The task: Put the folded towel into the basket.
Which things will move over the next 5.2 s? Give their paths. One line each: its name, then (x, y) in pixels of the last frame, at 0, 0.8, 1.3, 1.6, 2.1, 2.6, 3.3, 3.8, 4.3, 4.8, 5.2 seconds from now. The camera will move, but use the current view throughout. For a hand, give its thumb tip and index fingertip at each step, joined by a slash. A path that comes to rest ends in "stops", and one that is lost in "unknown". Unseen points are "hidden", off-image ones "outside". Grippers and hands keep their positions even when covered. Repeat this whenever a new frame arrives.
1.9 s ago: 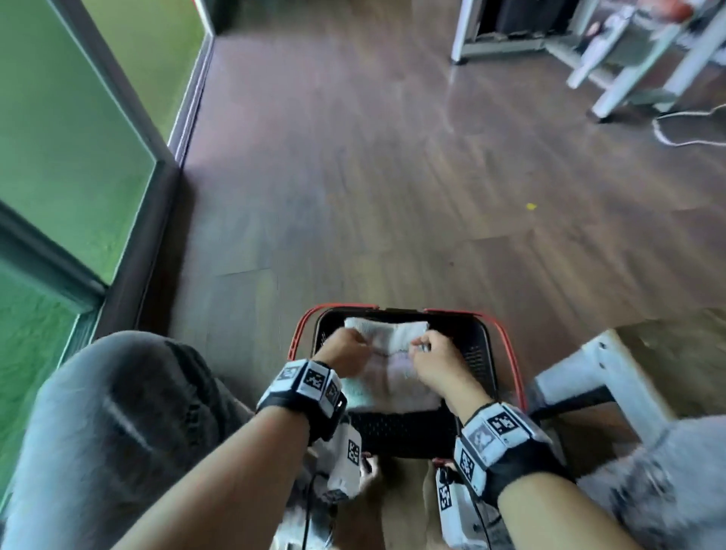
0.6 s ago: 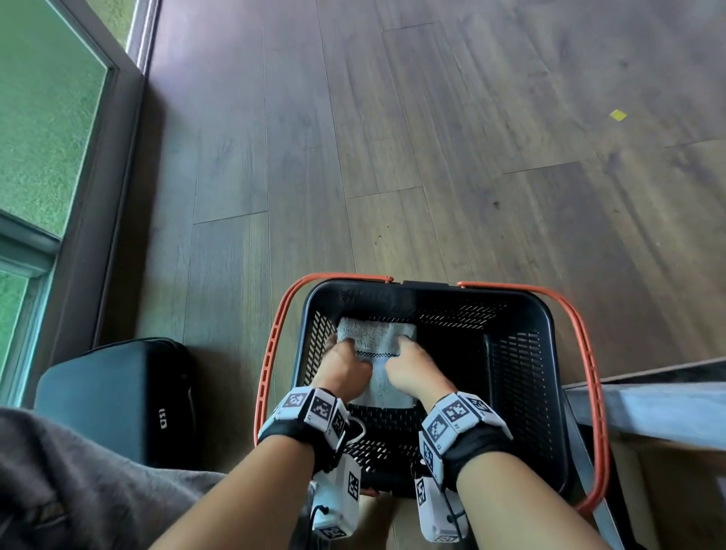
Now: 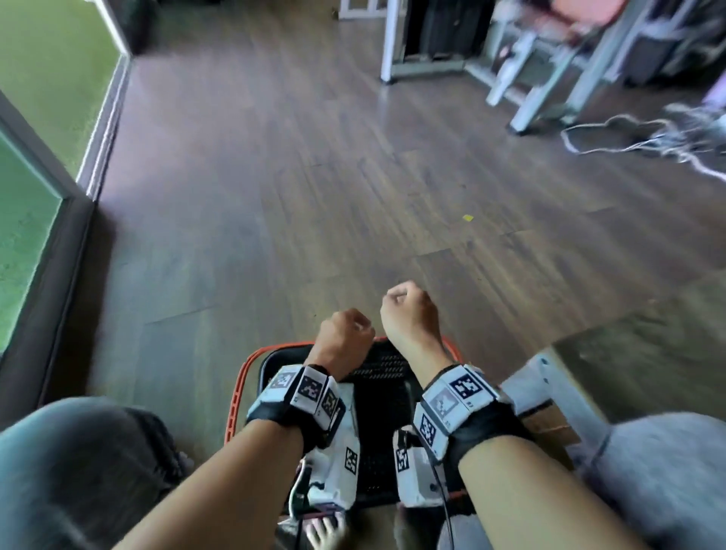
left hand: (368, 327)/(372, 329) outside outside outside outside outside outside outside outside unknown
right hand: (391, 298)/(385, 295) outside outside outside outside outside outside outside unknown

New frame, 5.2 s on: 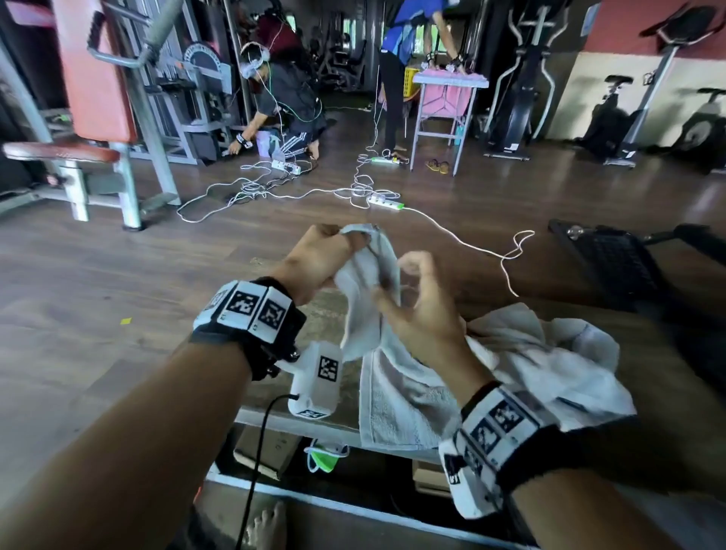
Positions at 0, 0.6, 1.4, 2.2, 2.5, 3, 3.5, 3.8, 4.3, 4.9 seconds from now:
light grey towel with checkered stripe: (370, 295) (408, 244) (363, 274) (301, 321) (300, 358) (306, 348) (334, 222) (343, 231) (335, 249) (297, 327)
left hand: (367, 239)/(372, 249) (293, 167)/(309, 160) (316, 257)/(306, 270) (226, 294)/(210, 304) (260, 336)/(239, 347) (290, 318)/(282, 323) (297, 202)/(295, 204) (291, 202)/(295, 202) (275, 227)/(267, 233) (211, 316)/(202, 334)
right hand: (373, 291)/(395, 268) (467, 222)/(459, 226) (397, 212)/(394, 225) (366, 284)/(382, 303) (353, 329)/(373, 340) (332, 307)/(349, 317) (391, 203)/(400, 217) (394, 219)/(399, 228) (394, 252)/(399, 258) (372, 324)/(393, 336)

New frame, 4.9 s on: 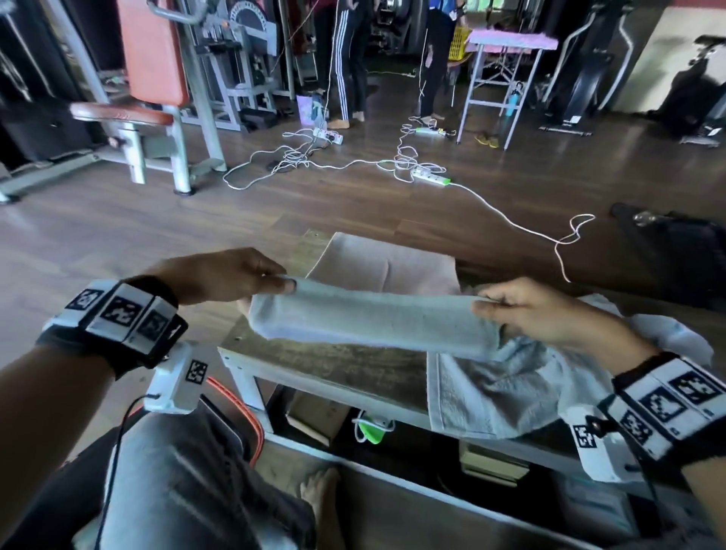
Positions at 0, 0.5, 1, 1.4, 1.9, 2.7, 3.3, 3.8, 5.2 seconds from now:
light grey towel with checkered stripe: (380, 304) (374, 304) (371, 301) (371, 294) (368, 275) (334, 239) (331, 202) (345, 239) (346, 317)
left hand: (295, 286)/(286, 303) (305, 250)/(284, 261) (332, 233)/(329, 236) (330, 242)/(328, 241) (302, 247)/(298, 240) (229, 145)/(241, 150) (222, 125)/(228, 127) (248, 168)/(247, 171) (266, 283)/(267, 288)
right hand: (462, 307)/(476, 320) (455, 250)/(457, 263) (430, 240)/(435, 247) (425, 239)/(431, 241) (442, 236)/(443, 234) (445, 186)/(443, 175) (440, 145)/(436, 144) (447, 177)/(441, 172) (425, 281)/(419, 287)

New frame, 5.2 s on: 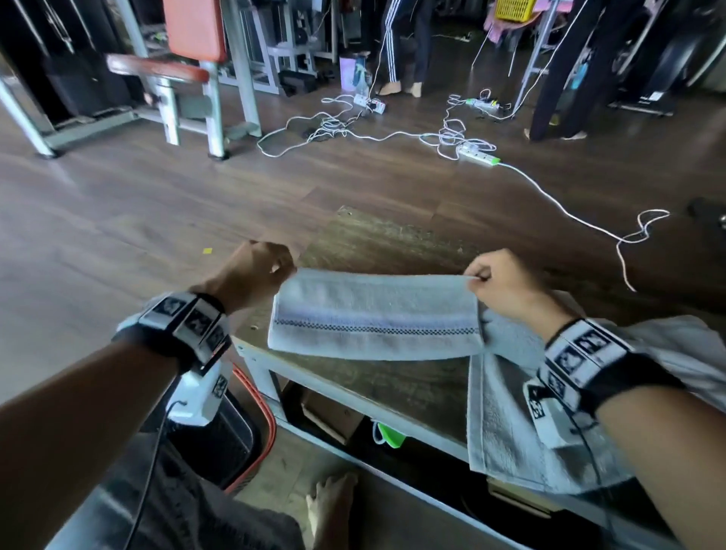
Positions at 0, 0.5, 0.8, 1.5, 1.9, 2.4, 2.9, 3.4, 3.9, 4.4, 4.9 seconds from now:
light grey towel with checkered stripe: (377, 316) (376, 312) (372, 274) (369, 342) (369, 342) (368, 343) (368, 343) (368, 343) (369, 342) (352, 345) (381, 337)
left hand: (288, 268)/(288, 275) (304, 278)/(301, 277) (291, 243)/(291, 235) (286, 348)/(246, 380) (286, 346)/(261, 390) (345, 350)/(346, 313) (365, 343)/(364, 307) (331, 335)/(327, 298) (337, 333)/(323, 300) (318, 360)/(269, 353) (347, 321)/(345, 306)
right hand: (476, 283)/(468, 290) (449, 289)/(451, 292) (462, 255)/(460, 249) (460, 364)/(481, 383) (462, 363)/(486, 384) (389, 368)/(392, 337) (372, 345)/(375, 312) (403, 342)/(419, 307) (402, 371)/(412, 354) (408, 414)/(390, 355) (362, 428)/(376, 365)

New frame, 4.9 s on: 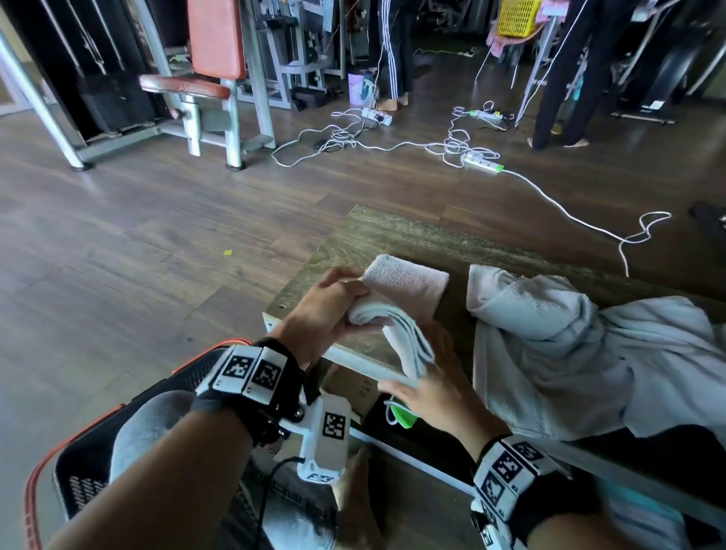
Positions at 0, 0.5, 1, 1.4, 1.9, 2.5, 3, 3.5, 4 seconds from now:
light grey towel with checkered stripe: (397, 304) (402, 303) (397, 305) (394, 336) (384, 334) (375, 332) (367, 327) (343, 302) (381, 323)
left hand: (368, 289)/(366, 278) (360, 298)/(363, 289) (367, 279)/(366, 290) (359, 307)/(356, 327) (361, 310)/(338, 334) (369, 331)/(352, 349) (350, 331)/(337, 317) (319, 289)/(305, 278) (350, 309)/(331, 292)
right hand: (381, 384)/(392, 332) (427, 308)/(425, 325) (433, 280)/(447, 277) (424, 307)/(429, 294) (404, 309)/(395, 279) (395, 331)/(415, 319) (398, 319)/(394, 330) (374, 303)/(373, 312) (415, 330)/(439, 306)

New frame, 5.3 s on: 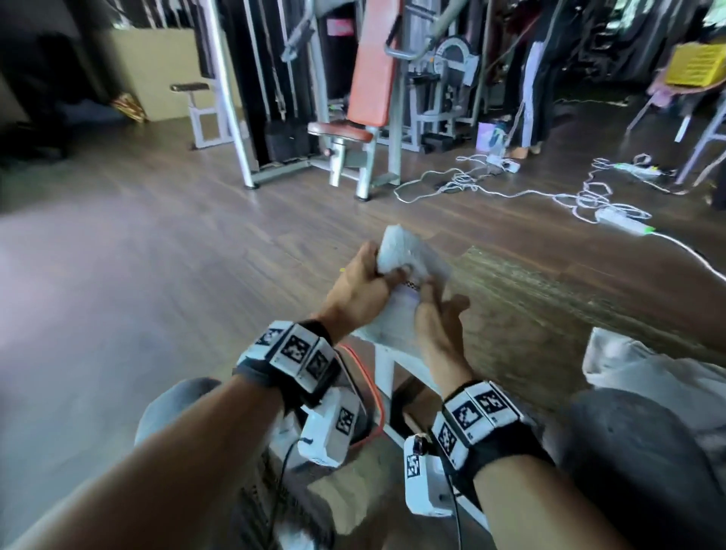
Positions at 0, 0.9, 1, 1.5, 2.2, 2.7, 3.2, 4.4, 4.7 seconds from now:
light grey towel with checkered stripe: (406, 289) (242, 321) (238, 328) (261, 370) (316, 416) (318, 415) (323, 420) stops
left hand: (411, 268)/(395, 264) (223, 294)/(209, 297) (220, 301)/(204, 309) (231, 366)/(221, 366) (305, 415)/(301, 413) (311, 413)/(306, 417) (283, 455)/(291, 438) (297, 370)/(294, 379) (313, 329)/(311, 341)
right hand: (430, 278)/(450, 300) (280, 310)/(289, 305) (278, 318)/(288, 309) (292, 350)/(304, 328) (313, 402)/(323, 401) (312, 413)/(323, 408) (300, 442)/(297, 451) (316, 345)/(323, 351) (333, 301)/(334, 311)

